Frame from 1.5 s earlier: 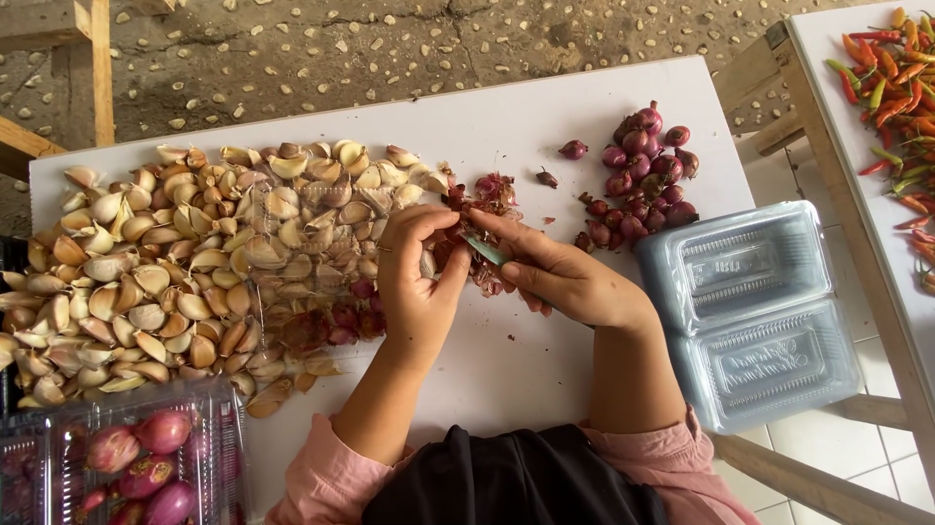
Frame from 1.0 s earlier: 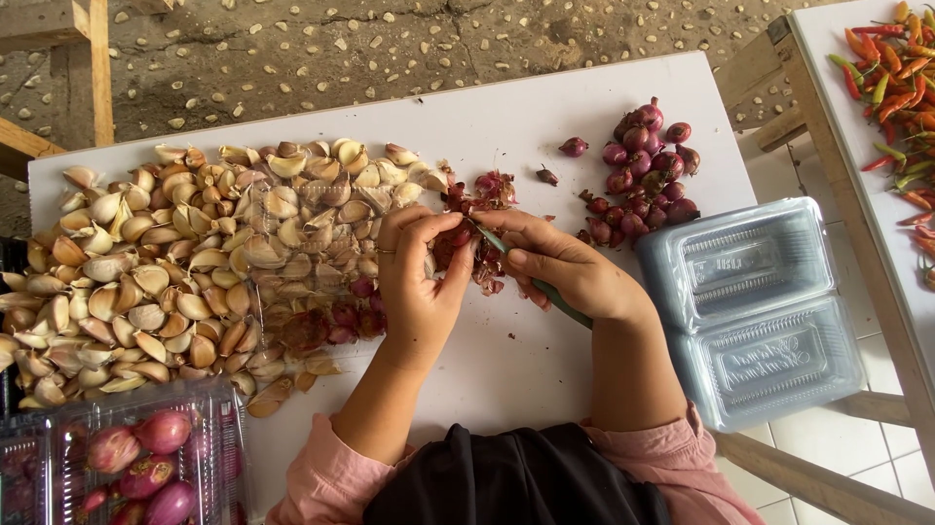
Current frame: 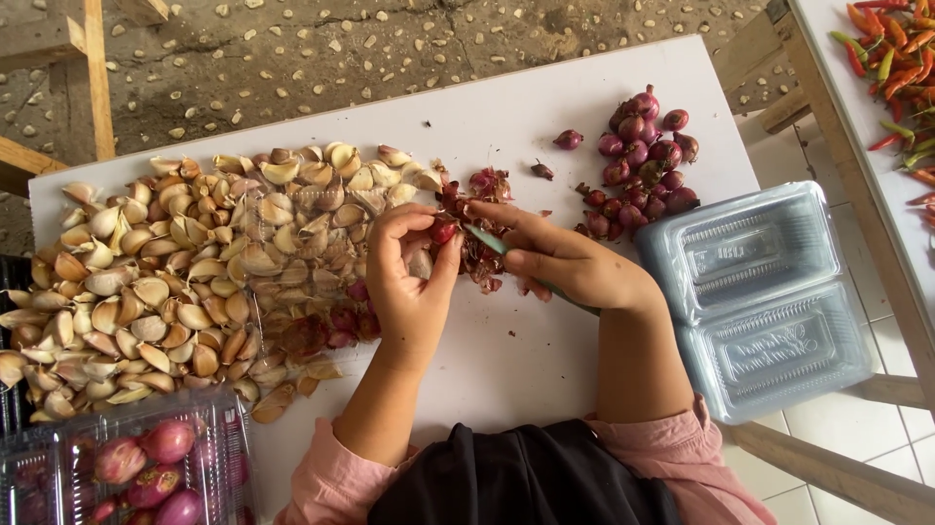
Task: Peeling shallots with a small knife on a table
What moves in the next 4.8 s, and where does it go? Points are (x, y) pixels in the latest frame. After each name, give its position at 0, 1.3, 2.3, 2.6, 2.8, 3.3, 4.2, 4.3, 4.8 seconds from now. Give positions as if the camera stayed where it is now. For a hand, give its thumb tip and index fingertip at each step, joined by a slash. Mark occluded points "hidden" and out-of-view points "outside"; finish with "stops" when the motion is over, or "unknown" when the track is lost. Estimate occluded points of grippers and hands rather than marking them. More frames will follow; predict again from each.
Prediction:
round purple-red shallot: (443, 232) (459, 216) (459, 214) (457, 218) (454, 216) (450, 223) (460, 220) (461, 223) (447, 223)
left hand: (459, 233)/(429, 221) (461, 234)/(450, 203) (456, 235)/(437, 187) (457, 239)/(432, 191) (462, 241)/(437, 193) (468, 238)/(432, 194) (460, 240)/(426, 197) (468, 243)/(428, 197) (452, 231)/(419, 193)
right hand: (511, 252)/(474, 203) (506, 245)/(490, 192) (508, 254)/(477, 205) (511, 246)/(477, 206) (506, 256)/(475, 205) (499, 250)/(468, 210) (507, 251)/(470, 202) (509, 253)/(477, 212) (507, 265)/(477, 201)

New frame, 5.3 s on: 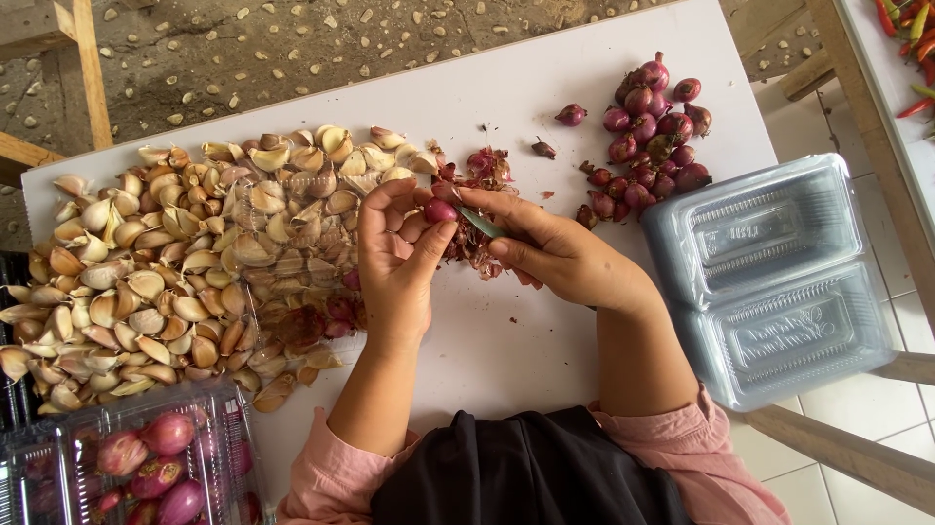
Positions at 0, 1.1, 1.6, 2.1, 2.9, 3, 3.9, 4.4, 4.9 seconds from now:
small green-handled knife: (517, 246) (515, 240) (519, 266) (524, 257) (518, 266) (521, 264) (526, 208) (507, 241) (513, 251)
left hand: (448, 224)/(406, 184) (442, 213)/(412, 182) (442, 217)/(405, 178) (432, 219)/(407, 179) (444, 221)/(412, 180) (442, 220)/(411, 183) (456, 222)/(436, 197) (454, 224)/(440, 195) (454, 229)/(423, 184)
right hand: (496, 244)/(464, 191) (489, 227)/(457, 190) (494, 246)/(460, 182) (501, 229)/(471, 192) (485, 238)/(448, 184) (490, 235)/(456, 183) (504, 182)/(510, 168) (493, 228)/(476, 164) (490, 230)/(457, 189)

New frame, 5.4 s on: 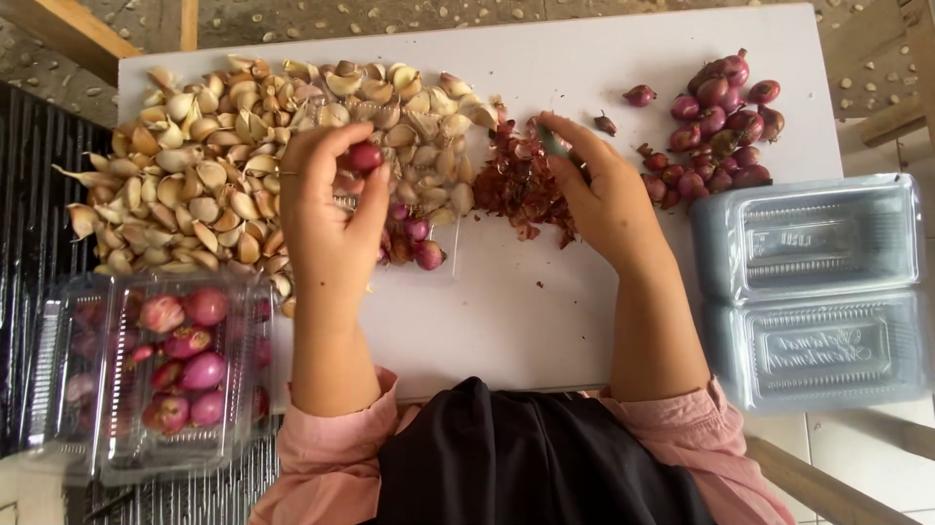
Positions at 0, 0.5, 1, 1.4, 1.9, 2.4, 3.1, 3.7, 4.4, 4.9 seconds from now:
small green-handled knife: (564, 156) (577, 153) (589, 165) (692, 131) (642, 185) (636, 181) (578, 198) (549, 197) (551, 205) (556, 217)
round purple-red shallot: (362, 156) (352, 251) hidden hidden hidden hidden hidden hidden hidden hidden
small brownish shallot: (632, 197) (632, 197) (632, 197) (632, 197) (632, 197) (621, 190) (499, 148) (483, 143) (488, 151) (488, 152)
left hand: (380, 165)/(365, 129) (330, 224)/(331, 196) (525, 171)/(530, 154) (509, 175)/(515, 161) (499, 167)/(506, 155) (497, 156)/(502, 146) (506, 155)/(497, 123) (487, 152)/(479, 119) (493, 152)/(486, 117) (492, 155)/(489, 126)
right hand: (552, 157)/(544, 114) (569, 154)/(565, 109) (548, 160)/(573, 108) (664, 144)/(691, 100) (636, 195)/(633, 152) (625, 204)/(628, 149) (535, 164)/(530, 115) (532, 183)/(506, 127) (530, 182)/(505, 134) (535, 180)/(507, 138)

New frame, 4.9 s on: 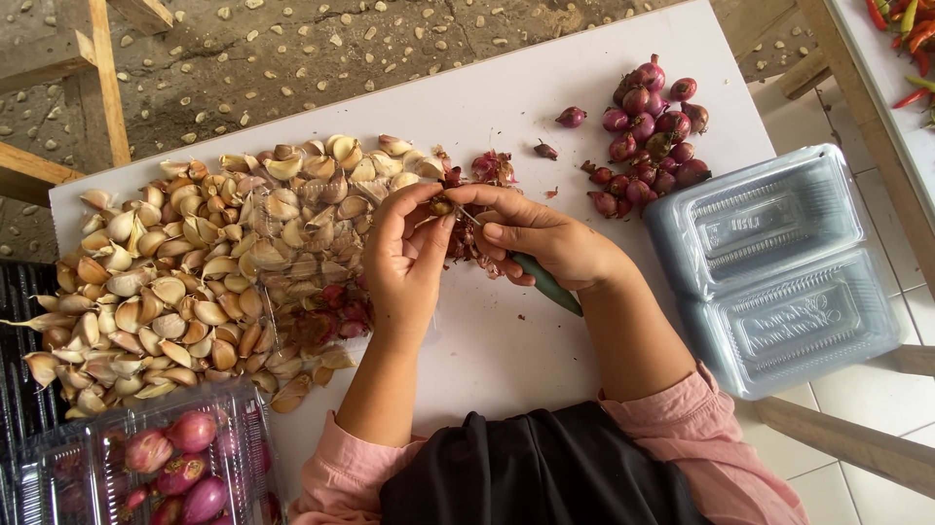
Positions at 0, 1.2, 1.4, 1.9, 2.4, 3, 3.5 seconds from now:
small green-handled knife: (519, 260) (548, 238) (539, 245) (525, 250) (520, 250) (525, 255) (518, 249)
right hand: (491, 230)/(454, 196) (521, 200)/(494, 155) (515, 216)/(482, 172) (497, 230)/(462, 186) (495, 240)/(459, 191) (497, 238)/(464, 183) (493, 231)/(463, 196)

